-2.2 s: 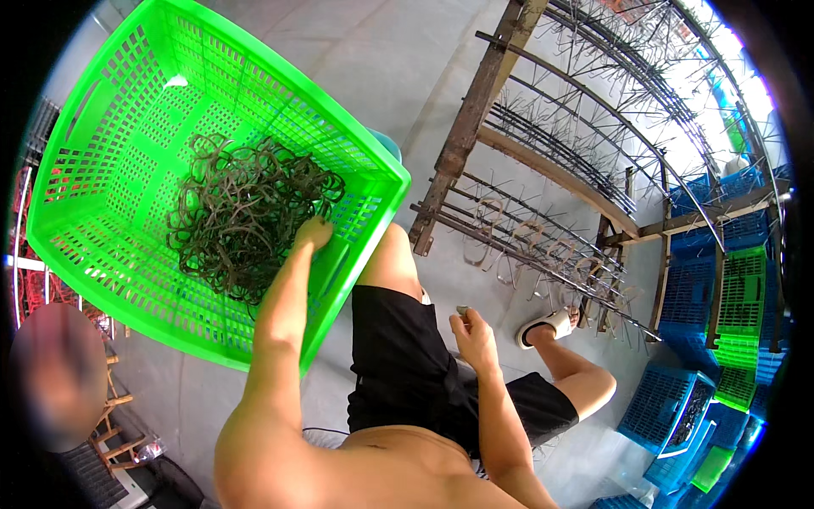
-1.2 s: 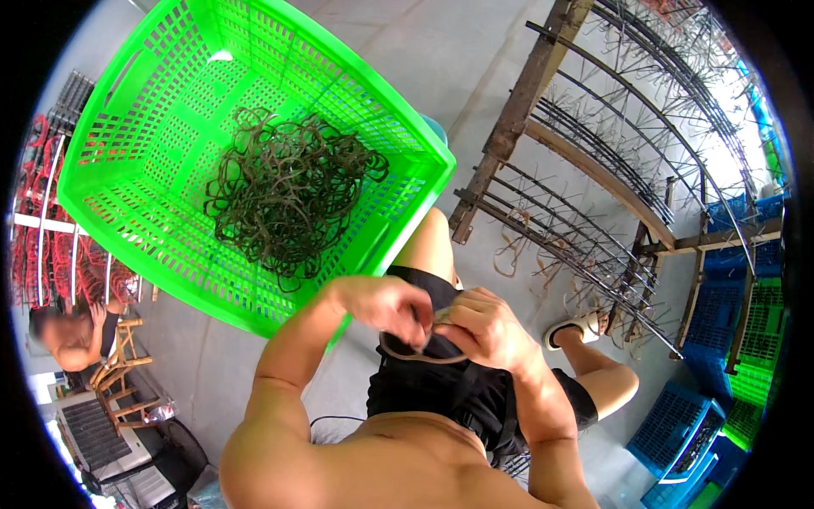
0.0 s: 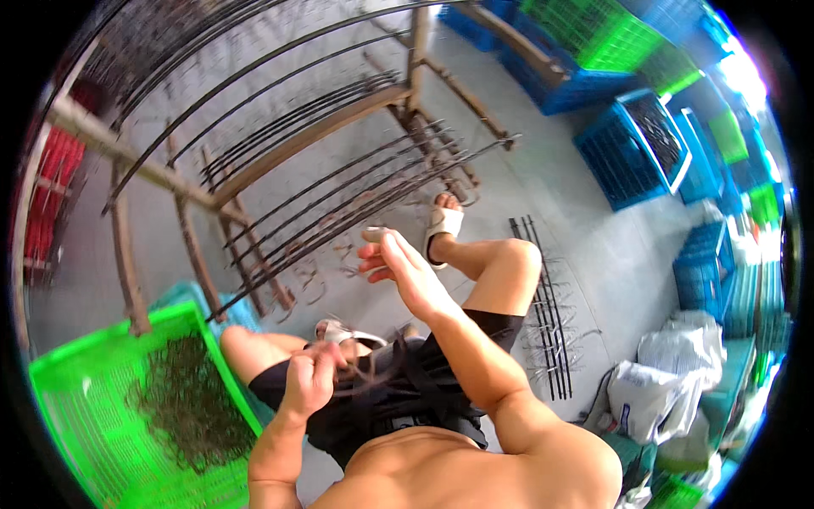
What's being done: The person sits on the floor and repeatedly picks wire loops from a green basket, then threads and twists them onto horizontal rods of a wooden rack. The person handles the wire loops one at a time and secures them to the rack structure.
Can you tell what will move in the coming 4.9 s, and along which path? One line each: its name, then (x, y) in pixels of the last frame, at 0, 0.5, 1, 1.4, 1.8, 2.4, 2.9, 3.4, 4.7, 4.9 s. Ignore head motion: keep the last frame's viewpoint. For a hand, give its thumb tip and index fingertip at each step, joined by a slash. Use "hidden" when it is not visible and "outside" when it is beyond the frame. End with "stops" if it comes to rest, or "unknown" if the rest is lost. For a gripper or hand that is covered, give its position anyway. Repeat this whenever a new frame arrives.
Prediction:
brown eyeglass frame loop: (474, 138) (505, 128) (477, 129) (461, 136) (461, 137) (452, 162) stops
brown eyeglass frame loop: (366, 369) (397, 335) (389, 326) (396, 319) (392, 315) (384, 241) (439, 150) (430, 154) (395, 166) (419, 180)
brown eyeglass frame loop: hidden hidden hidden hidden hidden hidden hidden hidden (211, 443) (209, 414)
left hand: (334, 348)/(341, 366) (382, 336)/(375, 333) (372, 335)/(370, 332) (374, 332)/(374, 328) (369, 331)/(370, 329) (369, 294)/(365, 276) (207, 399)/(197, 401) (228, 415)/(226, 416) (205, 449)/(211, 446) (218, 439)/(226, 436)
right hand: (371, 264)/(364, 258) (514, 148)/(508, 147) (493, 134)/(485, 130) (475, 137)/(466, 134) (474, 136)/(468, 134) (399, 256)/(400, 228) (453, 152)/(443, 155) (447, 153)/(439, 153) (411, 163)/(414, 165) (345, 258)/(358, 230)

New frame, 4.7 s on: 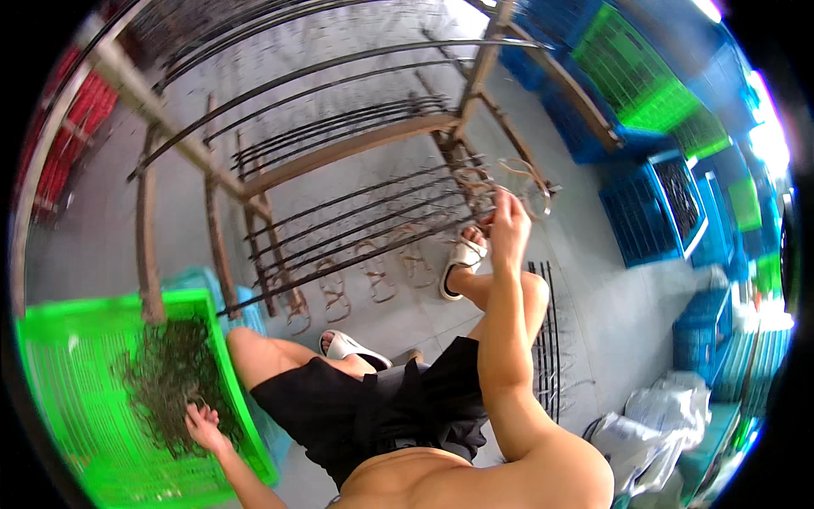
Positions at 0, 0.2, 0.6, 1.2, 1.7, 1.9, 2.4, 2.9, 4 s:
brown eyeglass frame loop: (481, 193) (508, 213) stops
brown eyeglass frame loop: (195, 400) (208, 377) (359, 365) (473, 203) (468, 209) (473, 209) (469, 207) (472, 210) (465, 207)
left hand: (186, 404)/(193, 403) (213, 403)/(222, 401) (266, 368)/(267, 364) (211, 374)/(205, 371) (222, 377)/(221, 373) (212, 376)/(215, 382) (214, 372)/(220, 372) (221, 377)/(220, 370) (213, 360)/(213, 357)
right hand: (498, 196)/(497, 198) (427, 266)/(445, 243) (380, 357)/(381, 351) (496, 208)/(484, 214) (485, 208)/(474, 212) (491, 210)/(482, 209) (485, 212)/(475, 208) (486, 213)/(479, 206) (483, 205)/(473, 209)

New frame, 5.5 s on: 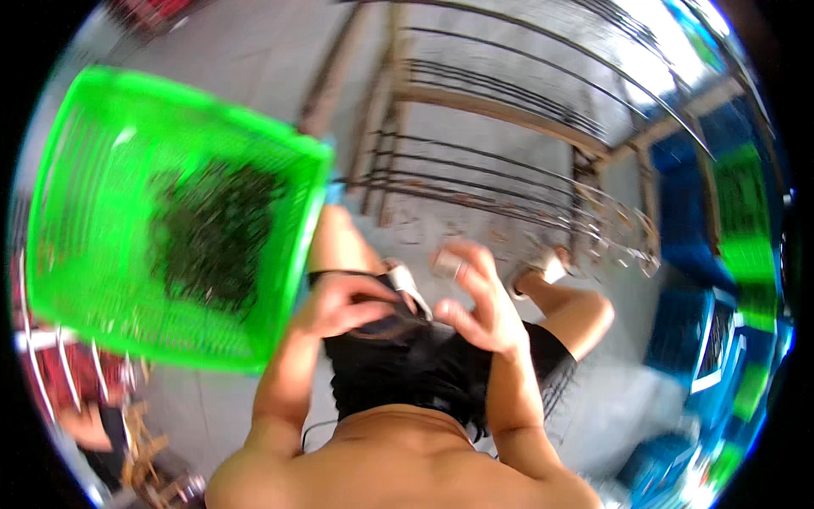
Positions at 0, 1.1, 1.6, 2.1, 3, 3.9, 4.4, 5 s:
brown eyeglass frame loop: (382, 318) (571, 207) (556, 197) (556, 195) hidden (551, 210) stops
brown eyeglass frame loop: hidden hidden hidden (267, 250) (329, 261) (530, 195) (514, 194) (517, 193)
brown eyeglass frame loop: hidden hidden hidden hidden hidden hidden (264, 220) (279, 229)
left hand: (368, 305)/(372, 294) (249, 265)/(244, 265) (270, 223)/(262, 221) (270, 242)/(270, 229) (339, 256)/(330, 245) (222, 233)/(209, 249) (258, 229)/(264, 227) (270, 228)/(278, 227)
right hand: (448, 303)/(452, 267) (576, 216)/(566, 220) (575, 212)/(567, 212) (569, 206)/(558, 208) (416, 256)/(432, 225) (538, 217)/(539, 204) (527, 206)/(520, 199) (525, 205)/(520, 196)

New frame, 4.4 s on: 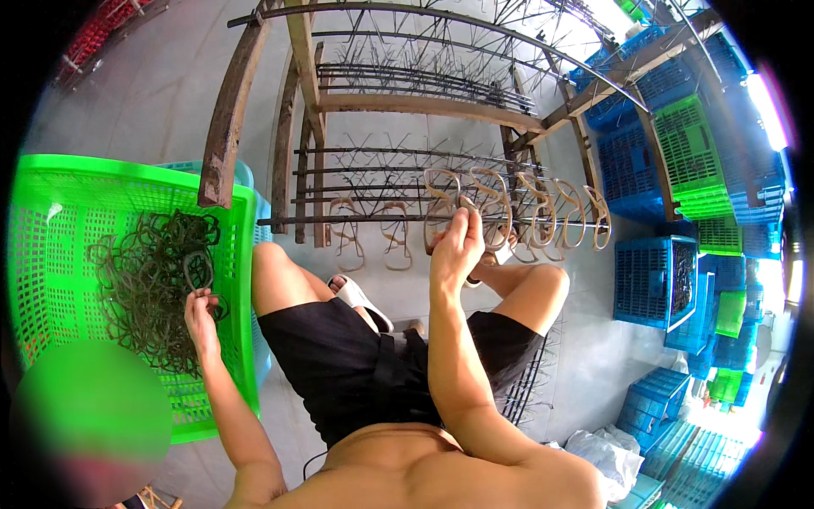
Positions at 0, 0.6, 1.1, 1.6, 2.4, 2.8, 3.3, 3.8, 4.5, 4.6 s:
brown eyeglass frame loop: (201, 282) (219, 288) (216, 284) (210, 286) (208, 285) (240, 315) (378, 205) (373, 203) (346, 206) (347, 205)
left hand: (197, 294)/(203, 289) (208, 289)/(216, 285) (211, 289)/(217, 285) (206, 291)/(213, 289) (206, 292)/(212, 291) (234, 324)/(240, 317) (192, 311)/(187, 286) (209, 326)/(188, 302) (216, 307)/(196, 301) (213, 305)/(194, 299)
right hand: (465, 209)/(456, 204) (463, 210)/(456, 201) (454, 205)/(450, 191) (449, 202)/(442, 195) (445, 201)/(440, 196) (275, 317)/(257, 285) (401, 212)/(397, 210) (391, 194)/(384, 198) (364, 197)/(359, 202) (365, 198)/(361, 200)

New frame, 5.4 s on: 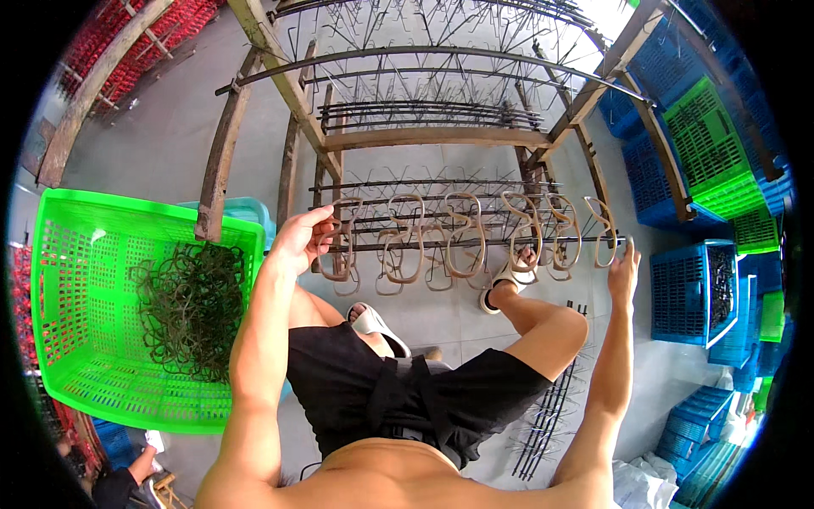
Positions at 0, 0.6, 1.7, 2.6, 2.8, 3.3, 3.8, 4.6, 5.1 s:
black rod with wire prongs: (468, 242) (462, 218) (450, 129) stops
black rod with wire prongs: (439, 50) (439, 50) (455, 63) (431, 238) (456, 238) stops
brown eyeglass frame loop: hidden hidden hidden hidden hidden hidden (219, 314) (218, 331) (198, 334)
left hand: (325, 208)/(327, 219) (290, 219)/(287, 209) (250, 98)/(257, 91) (291, 257)/(302, 253) (313, 253)/(320, 251) (265, 298)/(259, 294) (222, 315)/(219, 318) (226, 340)/(217, 333) (222, 350)/(213, 356)
right hand: (611, 256)/(622, 242) (623, 217)/(624, 208) (624, 90)/(613, 93) (587, 219)/(578, 221) (597, 245)/(590, 248) (437, 325)/(438, 319) (290, 351)/(291, 343) (221, 315)/(225, 304) (213, 320)/(197, 295)

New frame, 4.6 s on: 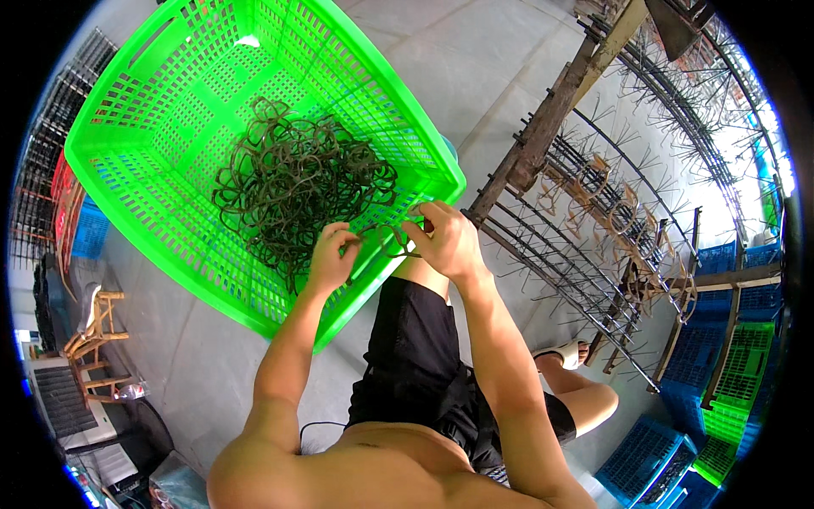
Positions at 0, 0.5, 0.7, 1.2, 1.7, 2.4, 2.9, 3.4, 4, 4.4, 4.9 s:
brown eyeglass frame loop: (385, 238) (410, 240) (532, 249) (617, 351) (657, 350) (658, 349) (656, 343) (655, 346) (657, 349) (662, 355) (662, 355)
brown eyeglass frame loop: hidden (377, 274) (480, 305) (549, 389) (533, 399) (547, 373) (557, 359) (560, 371) (571, 377) (591, 377) (649, 335)
left hand: (354, 243)/(349, 229) (394, 264)/(378, 263) (473, 288)/(459, 287) (567, 375)/(559, 370) (531, 409)/(539, 387) (544, 382)/(545, 372) (548, 371)/(550, 364) (550, 378)/(553, 370) (559, 381)/(564, 373) (584, 359)/(590, 349) (368, 197)/(346, 193)
right hand: (411, 229)/(421, 221) (433, 235)/(440, 201) (522, 268)/(553, 248) (631, 367)/(628, 354) (666, 367)/(663, 362) (665, 364)/(663, 359) (662, 357)/(660, 351) (661, 360)/(659, 355) (666, 362)/(661, 359) (604, 375)/(604, 369) (651, 352)/(648, 347)

